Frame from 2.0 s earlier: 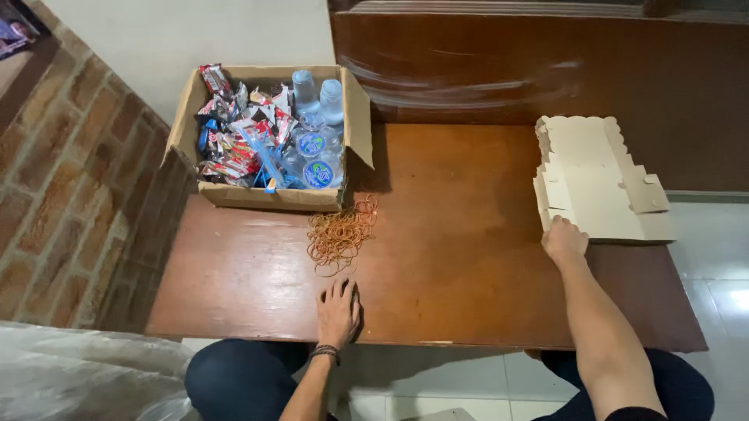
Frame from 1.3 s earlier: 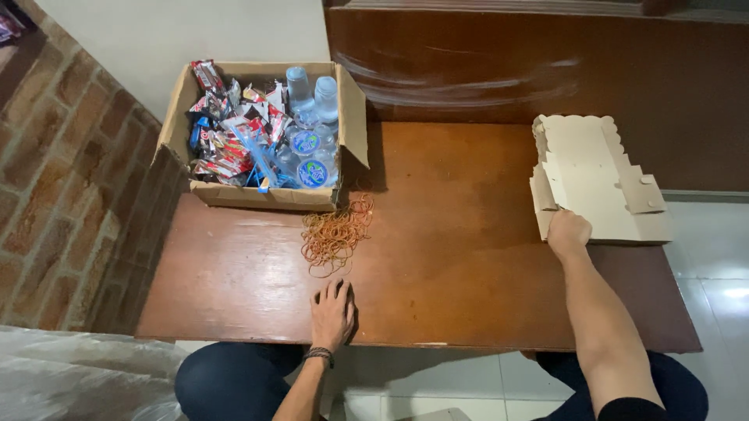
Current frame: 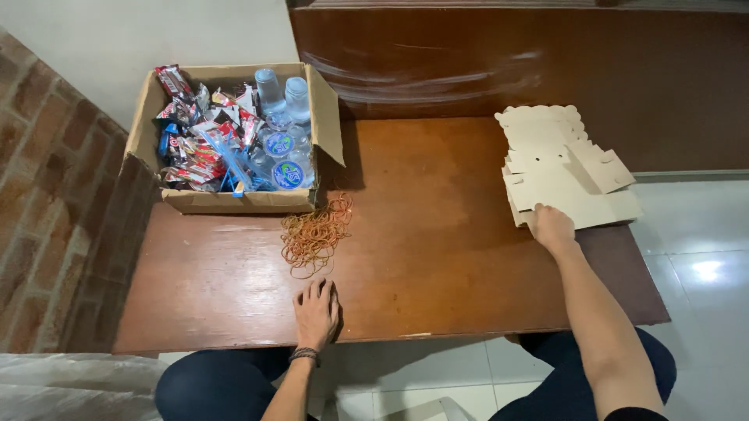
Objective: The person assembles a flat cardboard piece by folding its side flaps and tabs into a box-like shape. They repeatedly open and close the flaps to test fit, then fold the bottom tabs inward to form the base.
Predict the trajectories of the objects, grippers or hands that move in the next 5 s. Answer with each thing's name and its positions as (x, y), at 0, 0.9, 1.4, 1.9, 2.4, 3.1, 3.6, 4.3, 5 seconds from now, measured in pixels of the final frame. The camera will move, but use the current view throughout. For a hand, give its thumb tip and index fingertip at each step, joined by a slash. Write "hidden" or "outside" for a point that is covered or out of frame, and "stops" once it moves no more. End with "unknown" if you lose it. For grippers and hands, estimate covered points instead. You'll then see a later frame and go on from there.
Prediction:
flat die-cut cardboard box blank: (559, 173) (514, 197) (451, 238) (435, 244) (435, 244) (430, 243) (434, 235) (432, 237) (424, 242)
left hand: (334, 298)/(331, 281) (335, 299)/(331, 280) (348, 293)/(341, 287) (380, 302)/(374, 295) (400, 303)/(380, 281) (379, 268)/(380, 270) (396, 277)/(389, 262) (398, 264)/(391, 272) (386, 262)/(386, 264)
right hand: (544, 229)/(539, 217) (471, 235)/(476, 235) (409, 278)/(412, 276) (391, 324)/(384, 299) (422, 307)/(425, 284) (487, 253)/(492, 255) (484, 253)/(490, 245) (486, 246)/(475, 253) (475, 258)/(474, 264)

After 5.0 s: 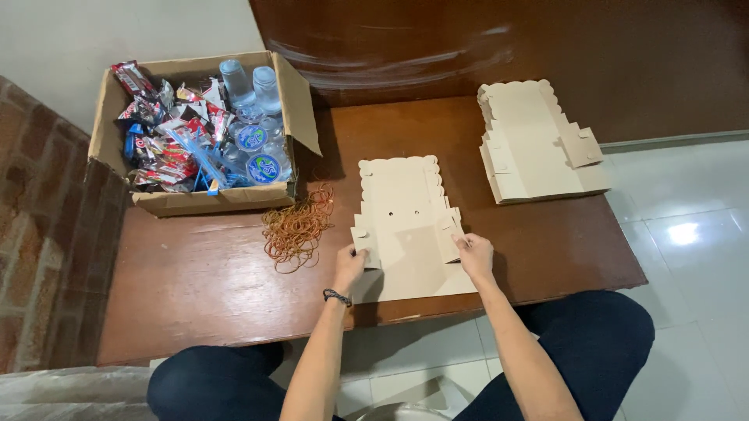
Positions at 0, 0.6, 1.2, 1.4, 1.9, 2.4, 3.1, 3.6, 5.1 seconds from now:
flat die-cut cardboard box blank: (405, 228) (399, 230) (402, 225) (400, 232) (386, 230) (378, 230) (352, 215) (420, 253) (405, 285)
flat die-cut cardboard box blank: hidden hidden (408, 240) (409, 243) (412, 249) (417, 251) (427, 252) (434, 251) (442, 265)
left hand: (368, 251)/(369, 254) (353, 251)/(351, 245) (362, 249)/(354, 235) (359, 259)/(363, 247) (333, 247)/(334, 240) (337, 241)/(336, 226) (322, 226)/(325, 212) (379, 283)/(380, 270) (372, 241)/(368, 217)
right hand: (456, 240)/(456, 246) (465, 227)/(461, 231) (455, 242)/(458, 248) (456, 237)/(457, 243) (469, 228)/(470, 234) (462, 242)/(466, 245) (484, 244)/(489, 241) (477, 230)/(467, 229) (461, 252)/(487, 235)

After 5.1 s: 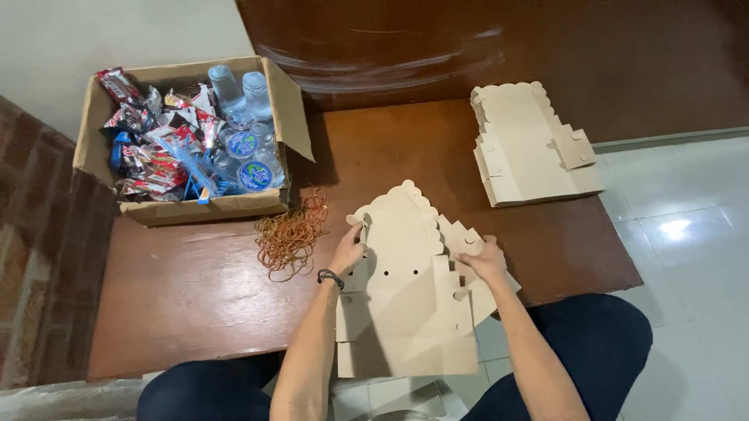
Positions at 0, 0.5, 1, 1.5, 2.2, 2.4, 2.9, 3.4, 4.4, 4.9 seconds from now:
flat die-cut cardboard box blank: (401, 290) (385, 305) (380, 319) (371, 312) (364, 309) (365, 310) (370, 307) (366, 308) (365, 308) (376, 278)
flat die-cut cardboard box blank: (438, 269) (435, 281) (429, 287) (414, 258) (511, 149) (503, 147) (490, 156) (511, 153) (521, 150) (521, 150)
left hand: (367, 246)/(362, 221) (354, 247)/(346, 231) (349, 247)/(347, 240) (323, 250)/(325, 248) (314, 271)/(292, 253) (313, 275)/(293, 252) (320, 267)/(301, 246) (321, 273)/(299, 253) (329, 340)/(299, 337) (326, 310)/(313, 297)
right hand: (457, 256)/(483, 238) (451, 281)/(457, 273) (440, 285)/(436, 273) (448, 268)/(441, 249) (548, 150)/(553, 139) (559, 147)/(609, 132) (481, 213)/(482, 229) (495, 211)/(491, 214) (416, 313)/(440, 312) (433, 285)/(448, 291)

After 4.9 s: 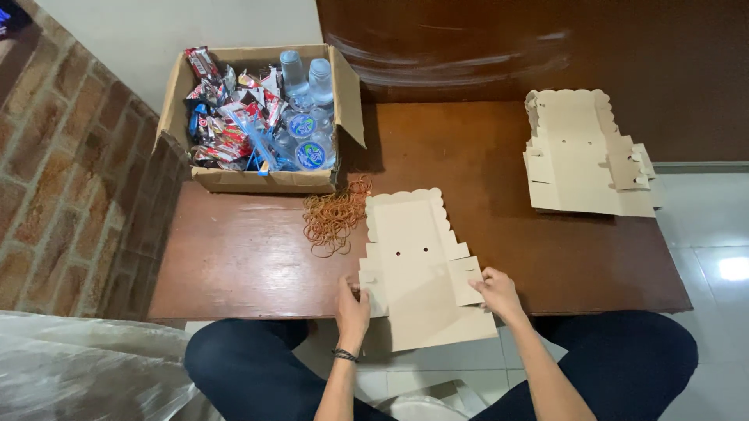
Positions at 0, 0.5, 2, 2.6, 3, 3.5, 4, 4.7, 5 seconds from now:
flat die-cut cardboard box blank: (415, 267) (428, 243) (417, 234) (418, 235) (423, 236) (420, 231) stops
left hand: (364, 291)/(352, 277) (374, 285)/(361, 276) (378, 288)/(349, 276) (376, 288)/(342, 280) (377, 287)/(359, 284) (369, 275)/(345, 280) (371, 277)/(364, 278) (378, 280)/(372, 268) (390, 288)/(387, 269)
right hand: (471, 281)/(486, 288) (484, 257)/(497, 257) (463, 291)/(472, 288) (459, 288)/(492, 281) (457, 283)/(467, 281) (465, 270)/(469, 271) (470, 271)/(473, 268) (447, 282)/(450, 263) (442, 292)/(445, 265)

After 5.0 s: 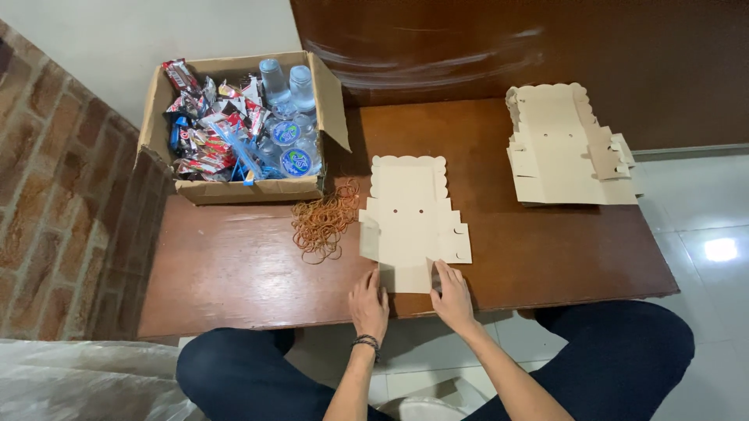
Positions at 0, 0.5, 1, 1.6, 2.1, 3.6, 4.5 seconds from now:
flat die-cut cardboard box blank: (408, 226) (409, 226) (408, 227) (405, 229) (405, 225) (407, 220) (403, 244)
left hand: (382, 289)/(377, 270) (395, 294)/(381, 258) (398, 296)/(380, 264) (393, 299)/(381, 273) (397, 295)/(382, 271) (387, 284)/(381, 257) (381, 315)/(376, 286)
right hand: (433, 290)/(435, 262) (426, 296)/(431, 260) (427, 299)/(437, 265) (430, 299)/(436, 275) (424, 295)/(438, 276) (434, 290)/(435, 259) (434, 315)/(434, 287)

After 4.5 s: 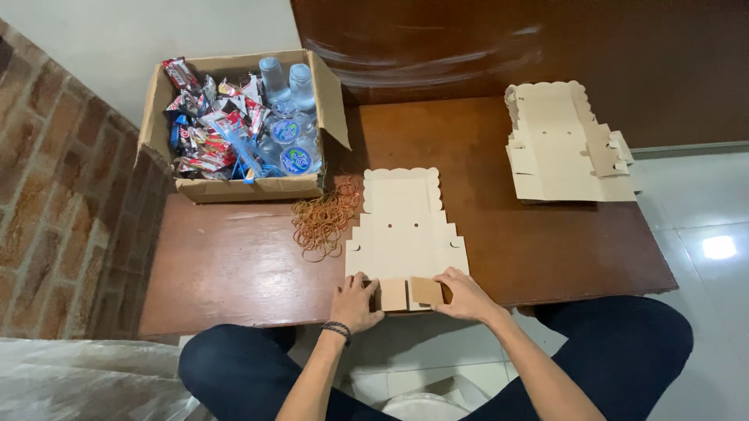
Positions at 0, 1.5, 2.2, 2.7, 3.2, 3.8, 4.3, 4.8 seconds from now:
left hand: (382, 312)/(376, 284) (379, 287)/(350, 267) (380, 287)/(338, 255) (380, 286)/(339, 248) (385, 284)/(376, 263) (379, 285)/(379, 243) (380, 275)/(377, 241) (385, 280)/(379, 248)
right hand: (435, 312)/(434, 284) (432, 281)/(462, 258) (430, 281)/(447, 260) (431, 280)/(447, 253) (427, 286)/(433, 257) (424, 292)/(429, 243) (427, 282)/(429, 235) (427, 281)/(427, 245)

